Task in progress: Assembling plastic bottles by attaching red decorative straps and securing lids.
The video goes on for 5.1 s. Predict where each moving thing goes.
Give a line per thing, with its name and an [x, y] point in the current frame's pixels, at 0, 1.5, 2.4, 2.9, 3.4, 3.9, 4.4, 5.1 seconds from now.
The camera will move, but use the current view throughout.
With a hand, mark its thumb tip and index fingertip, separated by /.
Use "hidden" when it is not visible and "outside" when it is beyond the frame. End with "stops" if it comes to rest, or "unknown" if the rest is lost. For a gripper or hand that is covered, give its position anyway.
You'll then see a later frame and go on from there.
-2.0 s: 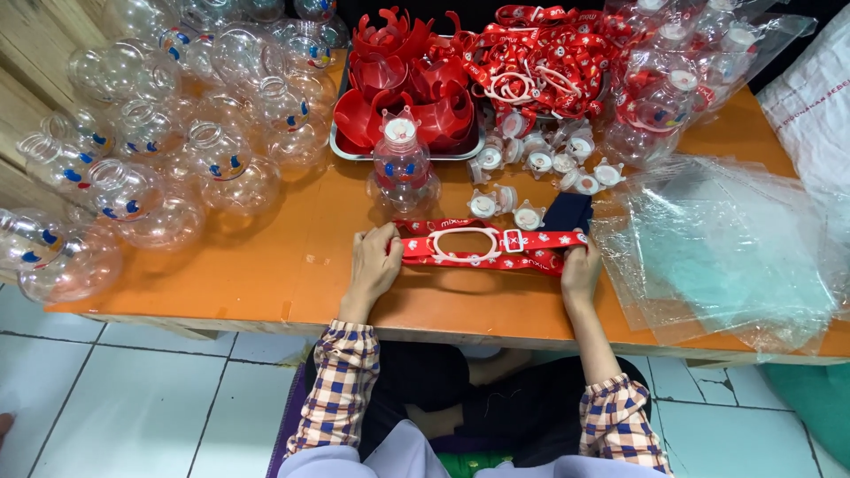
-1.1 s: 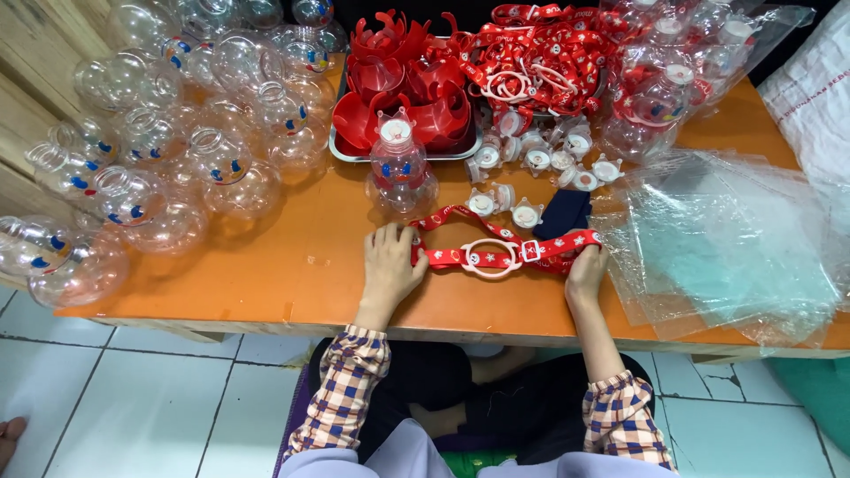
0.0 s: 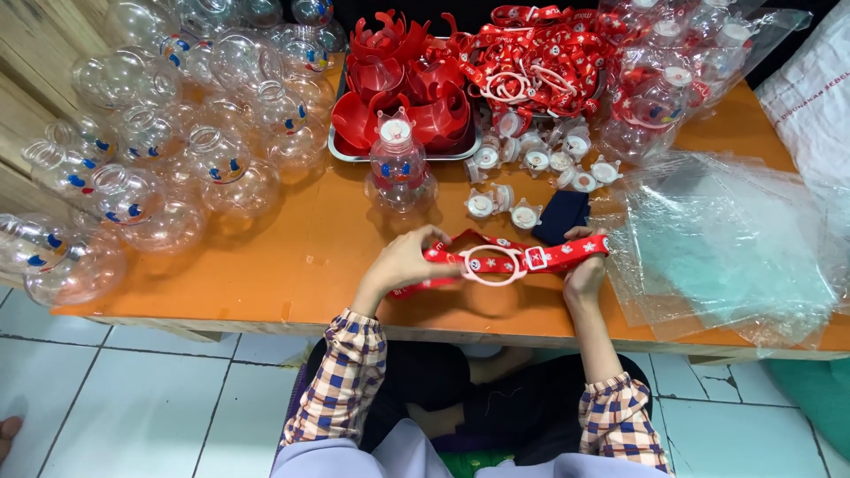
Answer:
red printed strap with pink ring: [498, 262] [471, 228] [452, 257] [452, 239] [446, 244] [441, 240] [452, 227] [410, 224]
clear snowman bottle with lid: [400, 173] [400, 173] [400, 173] [400, 173] [400, 173] [400, 173] [395, 169] [455, 251]
left hand: [461, 272]/[449, 246] [366, 210]/[367, 183] [383, 242]/[374, 239] [363, 241]/[354, 230] [366, 251]/[369, 229] [377, 235]/[356, 208] [423, 196]/[380, 155] [461, 289]/[428, 230]
right hand: [606, 231]/[569, 236] [581, 228]/[581, 232] [527, 242]/[537, 249] [555, 240]/[565, 226] [544, 259]/[537, 236] [459, 247]/[451, 236] [468, 234]/[463, 220] [471, 239]/[472, 222]

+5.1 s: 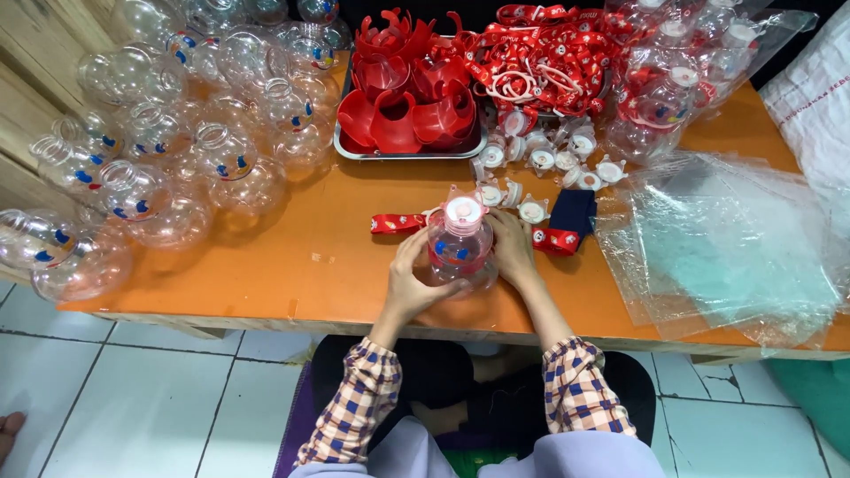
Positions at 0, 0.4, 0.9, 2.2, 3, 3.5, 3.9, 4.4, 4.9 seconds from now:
red printed strap with pink ring: [414, 223] [420, 218] [468, 183] [450, 216] [465, 221] stops
clear snowman bottle with lid: [461, 250] [464, 249] [465, 241] [468, 228] stops
left hand: [467, 288]/[434, 229] [472, 289]/[440, 226] [476, 282]/[441, 221] [484, 266]/[441, 210] [446, 191]/[437, 197] [454, 184]/[441, 205] [449, 188]/[444, 207] [435, 190]/[437, 210] [439, 204]/[446, 218]
right hand: [476, 239]/[476, 221] [482, 215]/[478, 205] [500, 161]/[496, 154] [482, 221]/[492, 195] [491, 197]/[488, 180] [485, 183]/[478, 199] [479, 189]/[490, 203] [480, 184]/[486, 200] [484, 196]/[481, 203]

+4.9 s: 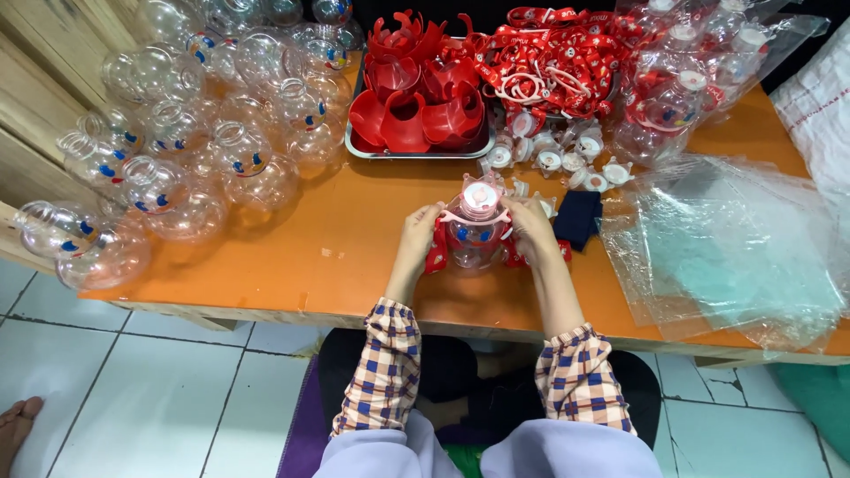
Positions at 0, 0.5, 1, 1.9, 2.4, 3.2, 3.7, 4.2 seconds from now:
red printed strap with pink ring: [478, 223] [476, 223] [476, 228] [477, 230] [476, 241] [483, 248] [486, 256] [478, 252]
left hand: [446, 205]/[453, 218] [444, 216]/[448, 227] [433, 206]/[427, 201] [473, 258]/[449, 224] [475, 258]/[444, 243] [478, 256]/[447, 236] [479, 263]/[447, 244] [449, 247]/[454, 244]
right hand: [491, 197]/[487, 205] [494, 209]/[493, 212] [503, 206]/[506, 213] [492, 252]/[502, 213] [489, 252]/[502, 234] [502, 252]/[500, 253] [491, 261]/[493, 262] [485, 241]/[516, 203]

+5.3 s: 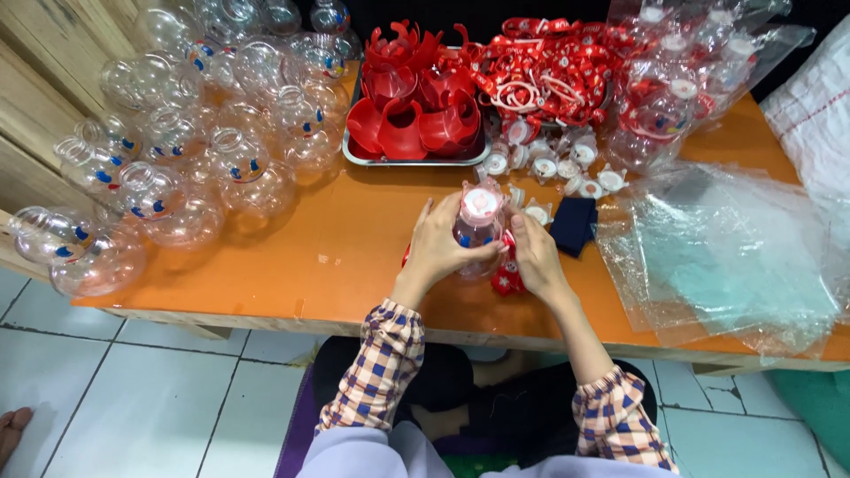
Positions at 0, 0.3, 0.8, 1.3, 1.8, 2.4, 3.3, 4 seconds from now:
red printed strap with pink ring: [502, 255] [502, 259] [506, 255] [509, 256] [510, 250] [508, 249] [464, 254] [462, 252]
left hand: [501, 249]/[472, 193] [504, 260]/[469, 194] [500, 265]/[461, 199] [500, 266]/[464, 201] [500, 263]/[464, 201] [503, 265]/[465, 200] [447, 238]/[438, 259] [439, 238]/[424, 241]
right hand: [516, 216]/[503, 206] [505, 233]/[506, 239] [502, 235]/[500, 249] [515, 240]/[519, 247] [525, 220]/[515, 238] [512, 218]/[512, 228] [458, 247]/[484, 195] [460, 246]/[484, 196]

